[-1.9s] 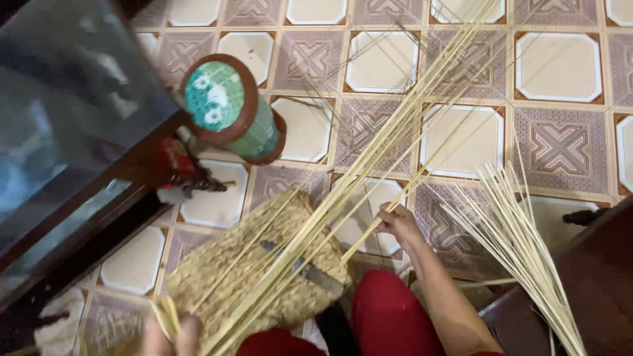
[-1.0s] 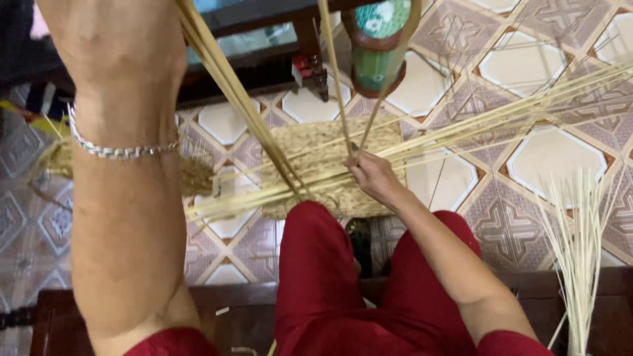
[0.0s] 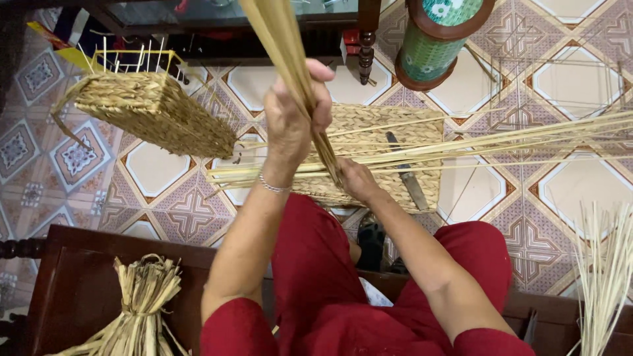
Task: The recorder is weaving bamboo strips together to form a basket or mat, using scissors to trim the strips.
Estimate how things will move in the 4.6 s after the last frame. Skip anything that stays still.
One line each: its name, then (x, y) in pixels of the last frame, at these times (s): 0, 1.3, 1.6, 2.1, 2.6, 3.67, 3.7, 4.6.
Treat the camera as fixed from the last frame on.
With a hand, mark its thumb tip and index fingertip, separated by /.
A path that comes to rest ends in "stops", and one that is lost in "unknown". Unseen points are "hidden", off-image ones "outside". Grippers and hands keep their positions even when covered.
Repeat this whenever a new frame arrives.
bunch of flat bamboo strips: (302, 99) (370, 170) (369, 232) (397, 252) (402, 251) (380, 238) (380, 238) (374, 246)
black scissors: hidden outside outside outside outside outside outside (516, 324)
left hand: (281, 85)/(330, 80) (401, 171)/(391, 170) (362, 236)/(359, 232) (426, 257)/(426, 243) (428, 257)/(435, 248) (424, 241)/(423, 237) (424, 239)/(424, 238) (418, 245)/(414, 254)
right hand: (341, 173)/(339, 175) (420, 187)/(425, 162) (470, 210)/(460, 204) (447, 245)/(440, 241) (456, 266)/(448, 265) outside outside (512, 340)/(500, 309)

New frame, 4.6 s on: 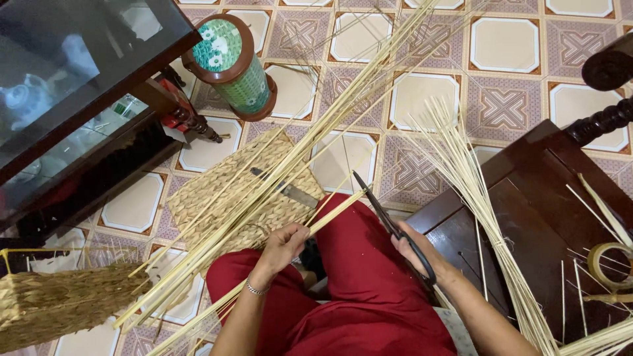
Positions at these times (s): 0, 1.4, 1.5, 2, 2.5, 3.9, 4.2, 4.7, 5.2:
bunch of flat bamboo strips: (275, 259) (276, 274) (276, 273) (275, 270) (276, 273) (249, 228) (268, 214) (290, 185) (224, 169)
left hand: (305, 230)/(309, 238) (320, 252)/(326, 261) (318, 250)/(323, 258) (319, 241)/(323, 248) (321, 244)/(324, 253) (320, 192)/(322, 181) (323, 187)/(325, 182) (281, 195)/(286, 179) (227, 170)/(222, 166)
right hand: (396, 241)/(387, 224) (386, 243)/(386, 230) (384, 244)/(387, 237) (386, 246)/(387, 237) (389, 229)/(387, 230) (393, 218)/(391, 202) (342, 167)/(336, 165) (358, 132)/(356, 137) (331, 120)/(330, 123)

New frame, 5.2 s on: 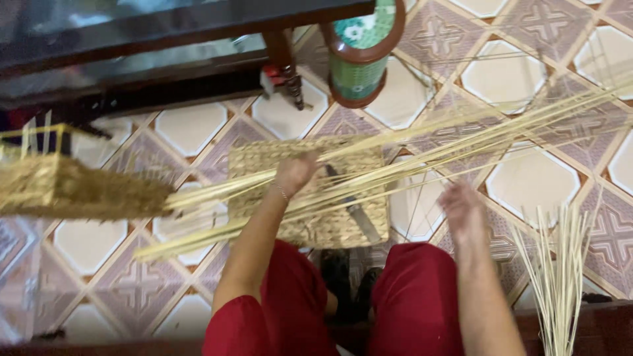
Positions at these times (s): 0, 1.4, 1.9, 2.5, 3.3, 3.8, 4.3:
long bamboo strip: hidden (378, 194) (358, 197) (362, 187) (378, 191) (377, 196) (378, 196)
left hand: (318, 164)/(313, 156) (295, 172)/(299, 162) (299, 188)/(298, 194) (295, 205)/(305, 195) (331, 219)/(332, 209) (296, 226)/(302, 218) (293, 229)/(301, 220)
right hand: (460, 184)/(455, 185) (406, 189)/(404, 189) (413, 179)/(412, 179) (472, 174)/(469, 169) (457, 184)/(454, 180) (503, 179)/(498, 177) (509, 179)/(502, 176)

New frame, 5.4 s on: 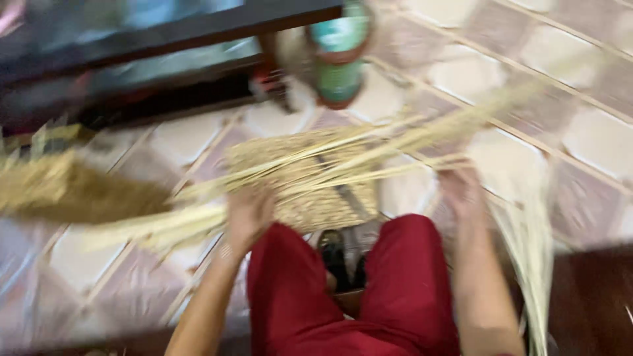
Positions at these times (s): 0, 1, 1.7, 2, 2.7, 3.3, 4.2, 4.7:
black scissors: hidden (499, 354) (499, 354) (499, 354) (499, 354) (492, 339) (485, 312) (404, 256)
tied bundle of thin bamboo splints: (534, 272) (534, 272) (568, 342) outside outside stops
long bamboo strip: (346, 179) (404, 214) (386, 201) (380, 194) (371, 207) (371, 197) (369, 201) (376, 213)
left hand: (273, 199)/(270, 190) (358, 245)/(354, 234) (344, 228)/(340, 228) (338, 227)/(337, 225) (341, 224)/(342, 224) (344, 210)/(344, 210) (347, 217)/(343, 219) (350, 229)/(345, 232)
right hand: (456, 168)/(460, 162) (380, 224)/(380, 221) (530, 326)/(560, 317) (555, 348)/(569, 345) (486, 354)/(501, 347) outside (494, 319)/(461, 294) (404, 260)/(387, 237)

